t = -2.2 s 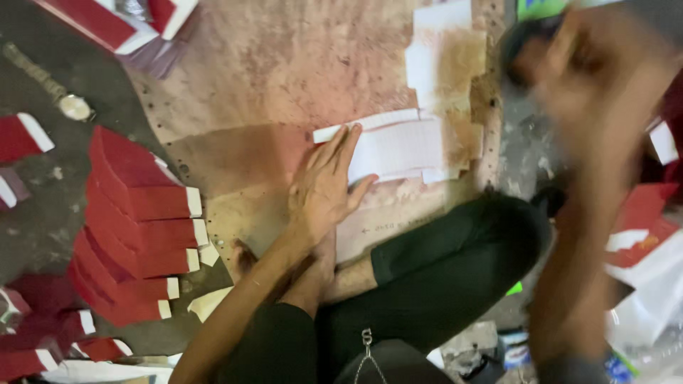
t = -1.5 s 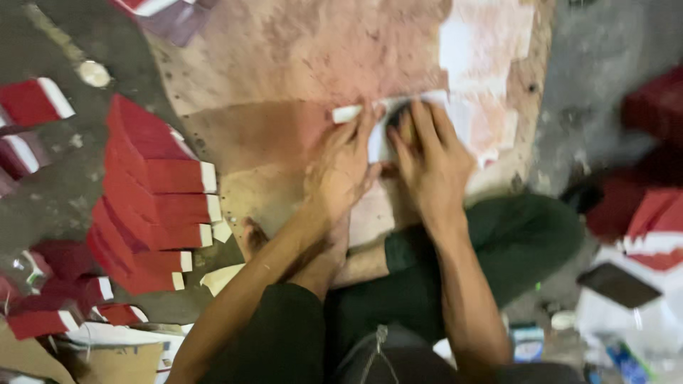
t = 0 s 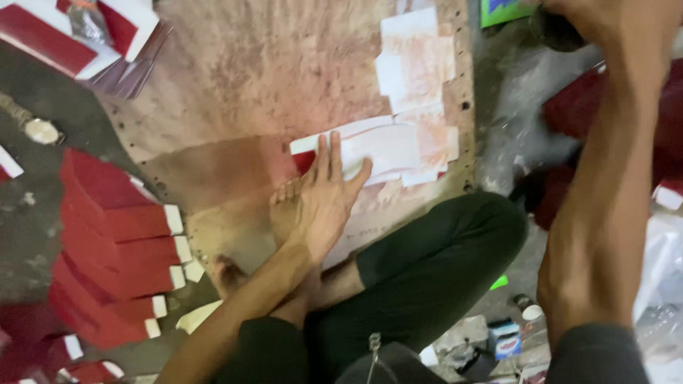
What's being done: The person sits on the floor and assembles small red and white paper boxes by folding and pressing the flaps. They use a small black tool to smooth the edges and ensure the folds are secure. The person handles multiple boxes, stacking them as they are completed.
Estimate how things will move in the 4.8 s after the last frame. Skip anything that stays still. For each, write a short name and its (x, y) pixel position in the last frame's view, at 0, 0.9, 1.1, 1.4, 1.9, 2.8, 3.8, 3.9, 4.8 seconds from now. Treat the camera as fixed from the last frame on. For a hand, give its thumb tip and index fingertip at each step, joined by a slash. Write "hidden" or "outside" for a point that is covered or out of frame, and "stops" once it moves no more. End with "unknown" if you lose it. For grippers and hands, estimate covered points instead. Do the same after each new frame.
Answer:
round black pressing tool: (561, 27) (351, 135) (372, 128) (400, 128) (425, 159) (407, 151) (434, 145) (502, 74) (518, 71)
thick stack of red and white box blanks: (357, 153) (341, 134) (348, 144) (337, 145) (348, 138) (345, 138) (345, 148) (351, 142) (369, 157)
left hand: (331, 192)/(364, 153) (338, 180)/(318, 117) (343, 182)/(323, 120) (325, 191)/(359, 152) (337, 165)/(366, 139) (337, 171)/(365, 142) (339, 181)/(349, 147) (348, 179)/(339, 145) (242, 85)/(216, 34)
right hand: (554, 1)/outside (355, 162)/(363, 135) (365, 153)/(382, 127) (388, 155)/(402, 133) (405, 155)/(421, 125) (416, 149)/(443, 129) (428, 147)/(474, 127) (523, 77)/(554, 63) (372, 193)/(400, 127)

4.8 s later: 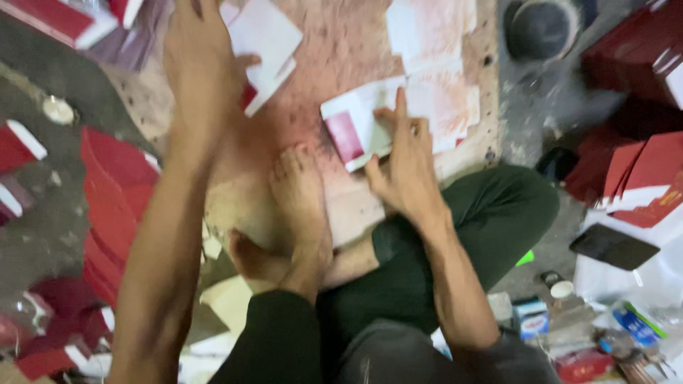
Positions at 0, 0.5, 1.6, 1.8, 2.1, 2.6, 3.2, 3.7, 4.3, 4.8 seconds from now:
thick stack of red and white box blanks: (376, 121) (386, 137) (330, 141) (330, 145) (325, 133) (334, 142) (311, 121) (302, 122) (321, 143) (314, 135)
small bunch of red and white box blanks: (256, 53) (235, 38) stops
pile of folded red and white box blanks: hidden hidden hidden hidden hidden hidden (337, 156) (337, 154) (332, 140) (334, 153)
left hand: (251, 47)/outside (368, 136)/(375, 87) (317, 172)/(305, 154) (308, 173)/(300, 148) (303, 158)/(301, 134) (298, 153)/(295, 131) (292, 117)/(287, 94) (290, 133)/(286, 113) (296, 147)/(293, 127) (294, 131)/(290, 109)
right hand: (379, 160)/(408, 87) (438, 131)/(468, 96) (340, 154)/(354, 152) (334, 155)/(350, 144) (330, 149)/(352, 125) (382, 136)/(374, 127) (358, 129)/(357, 111) (355, 136)/(354, 125) (354, 133)/(347, 131) (353, 133)/(350, 116)

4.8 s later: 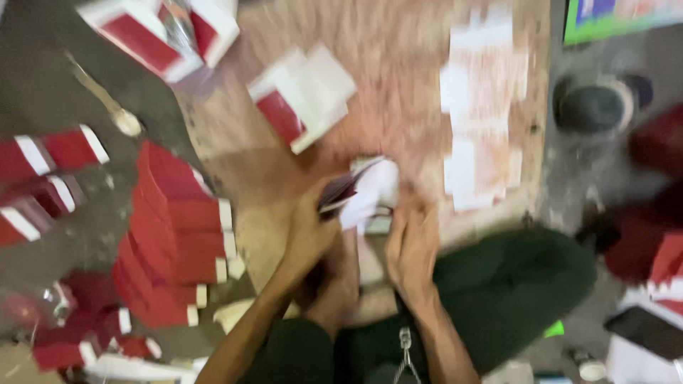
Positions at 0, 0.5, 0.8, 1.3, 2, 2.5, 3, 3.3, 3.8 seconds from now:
thick stack of red and white box blanks: (360, 190) (358, 183) (353, 165) (353, 174) (346, 168) (355, 167) (353, 168) (354, 191) (354, 181)
pile of folded red and white box blanks: (376, 208) (373, 205) (379, 205) (375, 220) (373, 213) (366, 175) (359, 135) (369, 168) (372, 184)
left hand: (343, 185)/(340, 163) (341, 175)/(337, 155) (340, 180)/(337, 162) (339, 189)/(336, 171) (337, 181)/(335, 165) (337, 181)/(334, 166) (328, 180)/(325, 161) (336, 185)/(334, 157) (345, 190)/(342, 170)
right hand: (396, 192)/(395, 175) (394, 182)/(394, 165) (393, 201)/(392, 183) (392, 215)/(392, 208) (388, 206)/(389, 195) (385, 215)/(388, 197) (382, 202)/(384, 185) (385, 184)/(381, 169) (385, 191)/(387, 172)

